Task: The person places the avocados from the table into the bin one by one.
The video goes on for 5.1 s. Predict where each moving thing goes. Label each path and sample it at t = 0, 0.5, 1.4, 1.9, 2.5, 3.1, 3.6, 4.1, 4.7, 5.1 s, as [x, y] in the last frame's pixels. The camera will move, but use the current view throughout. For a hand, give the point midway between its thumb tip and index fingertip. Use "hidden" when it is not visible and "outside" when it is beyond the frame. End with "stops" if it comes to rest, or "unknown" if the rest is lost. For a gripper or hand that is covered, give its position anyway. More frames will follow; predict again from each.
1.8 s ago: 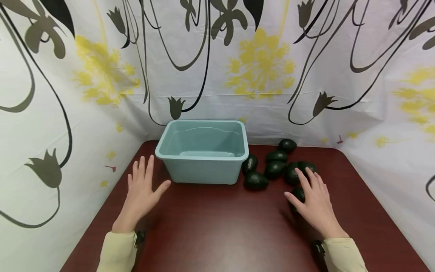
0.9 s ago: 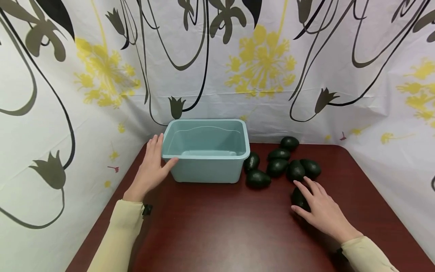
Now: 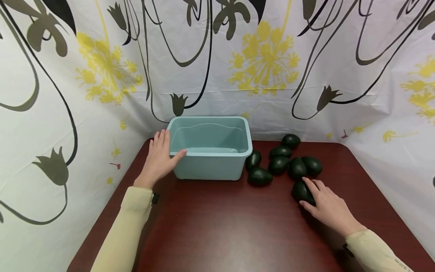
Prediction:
dark green avocado: [303, 193] [302, 192] [300, 187] [295, 177] [290, 159] [275, 140] [264, 132] [247, 129] [237, 134] [230, 141]
right hand: [307, 190] [303, 190] [301, 185] [295, 176] [290, 157] [278, 139] [268, 130] [250, 127] [239, 133] [238, 135]

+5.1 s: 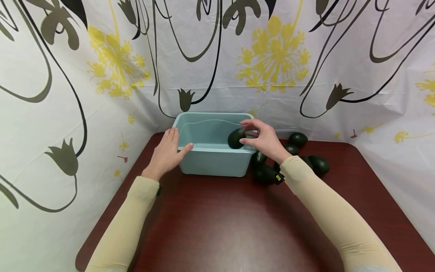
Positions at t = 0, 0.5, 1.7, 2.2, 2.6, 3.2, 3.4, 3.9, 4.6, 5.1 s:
dark green avocado: [237, 138] [199, 146] hidden hidden hidden hidden hidden hidden hidden hidden
right hand: [245, 132] [246, 131] [263, 132] [271, 138] [276, 145] [275, 158] [275, 161] [271, 167] [268, 172] [270, 172]

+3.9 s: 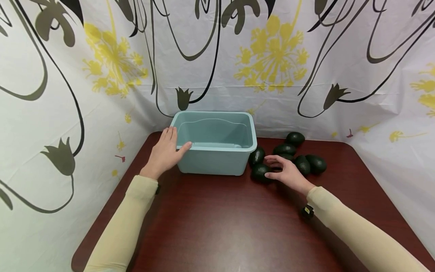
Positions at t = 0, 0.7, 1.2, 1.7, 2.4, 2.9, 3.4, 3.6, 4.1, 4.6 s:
dark green avocado: [263, 173] [263, 172] [264, 172] [272, 165] [277, 157] [278, 150] [278, 144] [276, 141] [270, 138] [264, 135]
right hand: [269, 166] [267, 171] [268, 171] [274, 163] [280, 155] [282, 148] [281, 142] [280, 139] [275, 134] [268, 132]

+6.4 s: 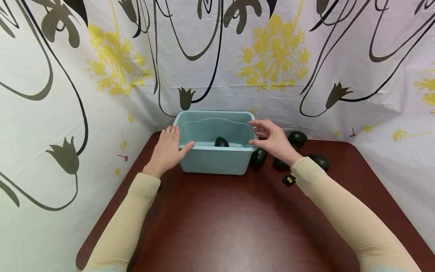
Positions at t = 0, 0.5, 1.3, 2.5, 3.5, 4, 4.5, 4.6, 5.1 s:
right hand: [254, 132] [257, 133] [263, 132] [277, 140] [281, 153] [283, 157] [280, 163] stops

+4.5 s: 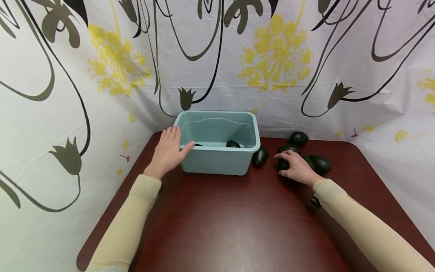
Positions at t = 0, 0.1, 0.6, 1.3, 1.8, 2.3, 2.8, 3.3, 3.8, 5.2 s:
dark green avocado: [284, 164] [284, 165] [284, 167] [282, 166] [283, 166] [282, 166] [280, 166] [280, 166] [281, 162] [283, 153]
right hand: [281, 164] [280, 166] [283, 165] [283, 164] [284, 165] [284, 164] [282, 164] [282, 162] [283, 159] [286, 151]

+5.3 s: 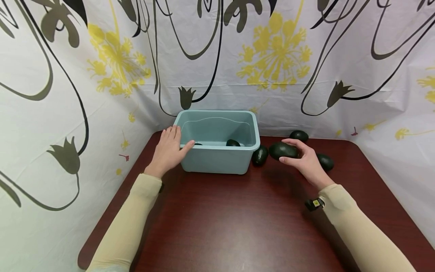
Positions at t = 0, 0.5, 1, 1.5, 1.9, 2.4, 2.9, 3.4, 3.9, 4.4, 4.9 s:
dark green avocado: [283, 151] [282, 147] [281, 142] [277, 138] [273, 135] [268, 132] [262, 131] [256, 132] [252, 132] [249, 132] [246, 132]
right hand: [286, 149] [286, 144] [284, 139] [280, 135] [277, 132] [271, 129] [265, 129] [258, 130] [254, 130] [250, 130] [248, 130]

